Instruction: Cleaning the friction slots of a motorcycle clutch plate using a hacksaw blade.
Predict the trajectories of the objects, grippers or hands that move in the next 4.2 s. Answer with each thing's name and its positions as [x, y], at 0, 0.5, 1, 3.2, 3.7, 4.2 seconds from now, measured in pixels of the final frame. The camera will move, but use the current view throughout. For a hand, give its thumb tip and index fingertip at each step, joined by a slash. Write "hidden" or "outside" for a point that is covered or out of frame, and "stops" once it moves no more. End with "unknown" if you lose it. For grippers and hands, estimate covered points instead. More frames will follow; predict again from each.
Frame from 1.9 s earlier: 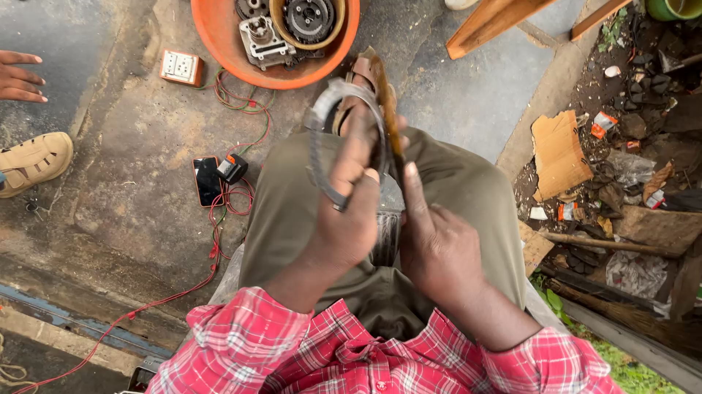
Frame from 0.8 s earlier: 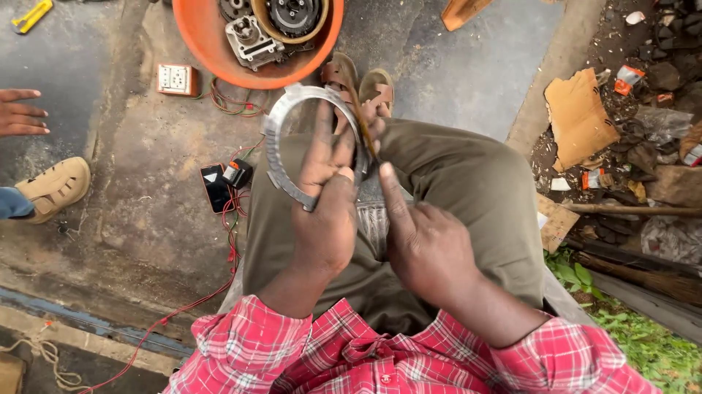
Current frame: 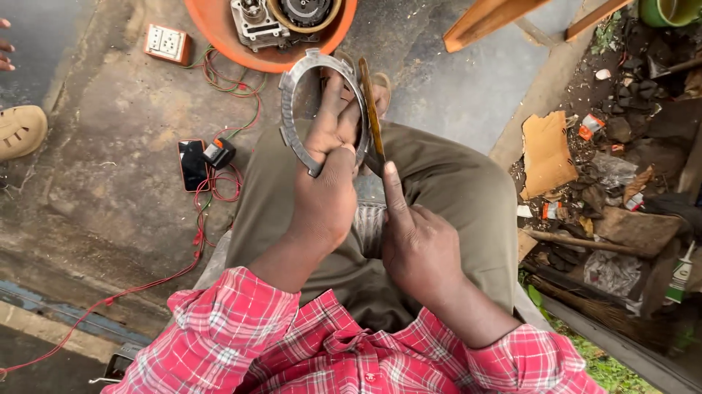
ring-shaped metal clutch plate: [324, 115] [338, 126] [359, 141] hidden hidden [373, 131]
orange and black hacksaw blade: [378, 142] [385, 142] [403, 127] [465, 124] [493, 128] [469, 127]
left hand: [352, 147]/[339, 73] [363, 163]/[350, 85] [372, 176]/[369, 110] unknown
right hand: [391, 222]/[396, 166] [393, 221]/[402, 164] [404, 209]/[421, 150] [403, 161]/[407, 169] [445, 136]/[427, 137] [404, 160]/[404, 154]

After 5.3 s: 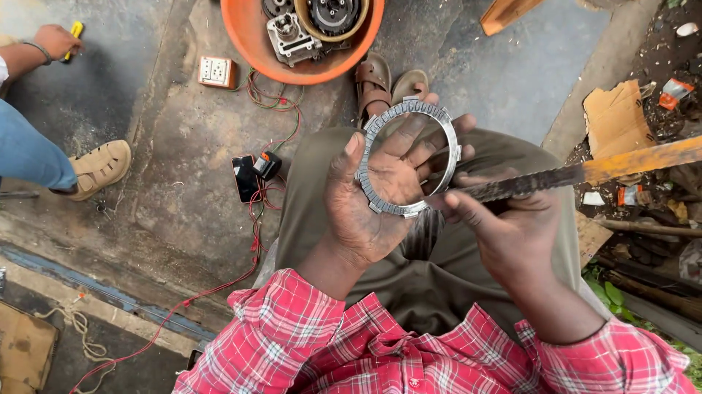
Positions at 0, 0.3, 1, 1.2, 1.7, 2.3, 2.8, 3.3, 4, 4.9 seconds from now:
orange and black hacksaw blade: [570, 175] [569, 175] [559, 184] [557, 189] [551, 189] [558, 190] [553, 183] [545, 174] [564, 214] [569, 201]
left hand: [347, 133]/[433, 107] [344, 133]/[429, 110] [340, 141]/[417, 111] [339, 138]/[415, 114] [344, 140]/[421, 109] [337, 141]/[416, 111] [342, 147]/[422, 107] [343, 147]/[423, 110] [332, 135]/[415, 108] [336, 137]/[415, 102]
right hand: [456, 195]/[465, 185] [453, 196]/[459, 187] [441, 202]/[445, 185] [436, 204]/[438, 190] [430, 210]/[431, 200] [440, 206]/[436, 198] [437, 206]/[433, 197] [429, 203]/[425, 197] [439, 205]/[447, 198] [436, 204]/[443, 194]

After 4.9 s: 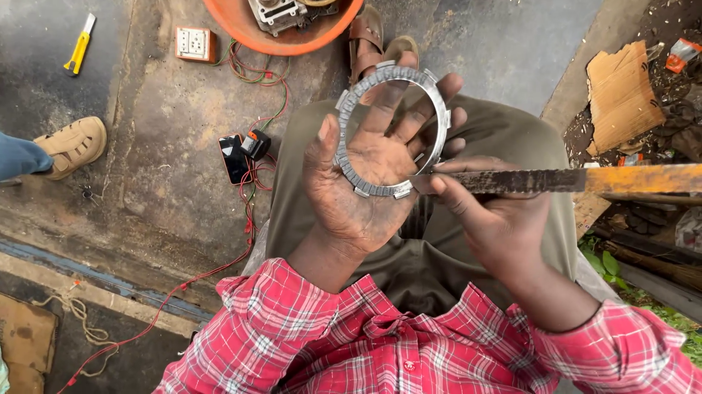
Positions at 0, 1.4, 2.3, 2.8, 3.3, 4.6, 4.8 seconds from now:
ring-shaped metal clutch plate: [392, 130] [390, 132] [445, 161] [445, 182] [449, 193] [439, 183] [440, 183]
orange and black hacksaw blade: [573, 181] [559, 172] [646, 137] [641, 151] [636, 163] [600, 194] [600, 193]
left hand: [318, 122]/[404, 78] [317, 122]/[402, 82] [362, 137]/[433, 63] [411, 159]/[469, 113] [421, 160]/[461, 124] [439, 164]/[450, 130] [437, 164]/[450, 132]
right hand: [431, 189]/[438, 177] [424, 194]/[425, 183] [525, 123]/[521, 116] [512, 127]/[508, 121] [484, 142]/[499, 127] [454, 158]/[458, 149] [456, 158]/[458, 149]

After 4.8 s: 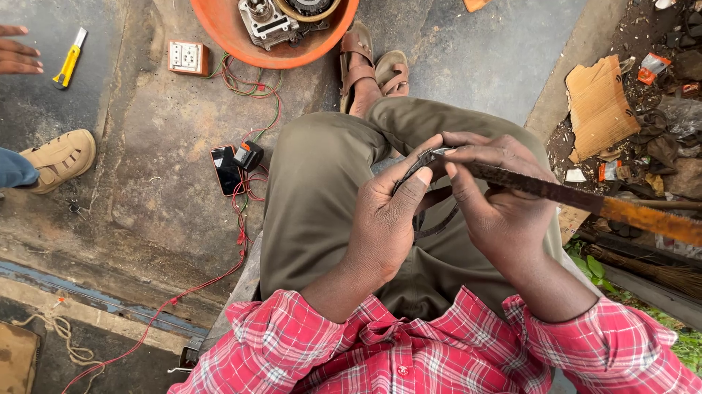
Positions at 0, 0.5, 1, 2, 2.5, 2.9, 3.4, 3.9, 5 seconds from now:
orange and black hacksaw blade: [581, 199] [577, 202] [578, 201] [574, 200] [574, 198] [570, 199] [569, 200] [572, 203] [566, 190]

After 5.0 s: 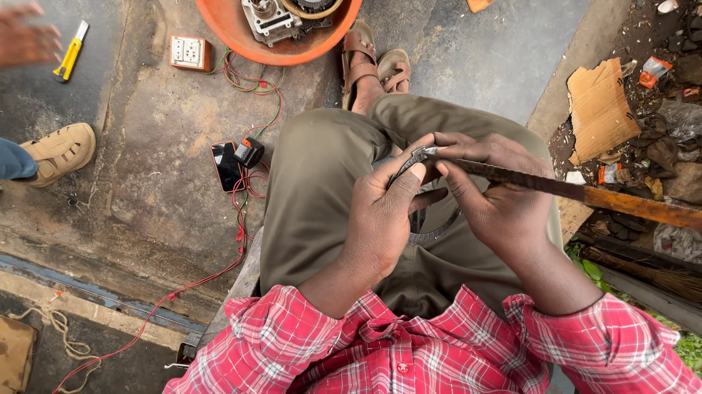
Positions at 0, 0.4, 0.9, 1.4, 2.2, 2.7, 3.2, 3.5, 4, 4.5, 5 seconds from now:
orange and black hacksaw blade: [570, 192] [537, 227] [497, 271] [506, 267] [514, 265] [516, 262] [514, 265] [511, 266] [508, 263] [508, 270] [494, 272]
right hand: [442, 166]/[445, 148] [437, 163]/[442, 157] [430, 176]/[434, 163] [430, 174]/[434, 167] [433, 168]/[436, 164] [433, 162]/[434, 163] [430, 167]/[434, 166] [428, 170]/[429, 167] [428, 164]/[431, 162] [428, 167]/[433, 168] [421, 166]/[429, 160]

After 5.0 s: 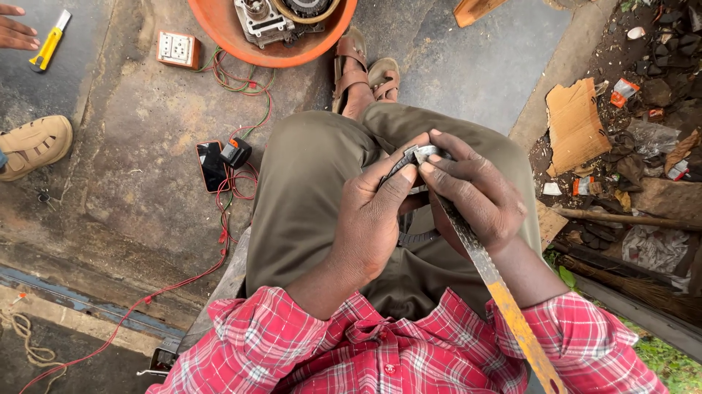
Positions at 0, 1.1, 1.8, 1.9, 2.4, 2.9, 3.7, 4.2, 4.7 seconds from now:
ring-shaped metal clutch plate: [417, 194] [423, 185] [432, 182] [432, 182] [427, 193] [417, 185] [426, 197] stops
orange and black hacksaw blade: [488, 271] hidden [560, 158] [565, 149] [559, 154] [586, 205] [557, 225] [554, 230] [533, 241]
left hand: [408, 169]/[424, 139] [403, 159]/[419, 127] [368, 138]/[451, 134] [370, 139]/[456, 139] [399, 147]/[458, 136] [392, 147]/[438, 127] [409, 156]/[455, 141] [408, 157]/[455, 141] [401, 157]/[445, 140]
right hand: [419, 168]/[428, 162] [448, 154]/[459, 154] [445, 176]/[441, 168] [445, 178]/[443, 169] [449, 198]/[444, 185] [446, 177]/[458, 165] [427, 187]/[431, 176] [422, 188]/[426, 177] [418, 187]/[421, 174]

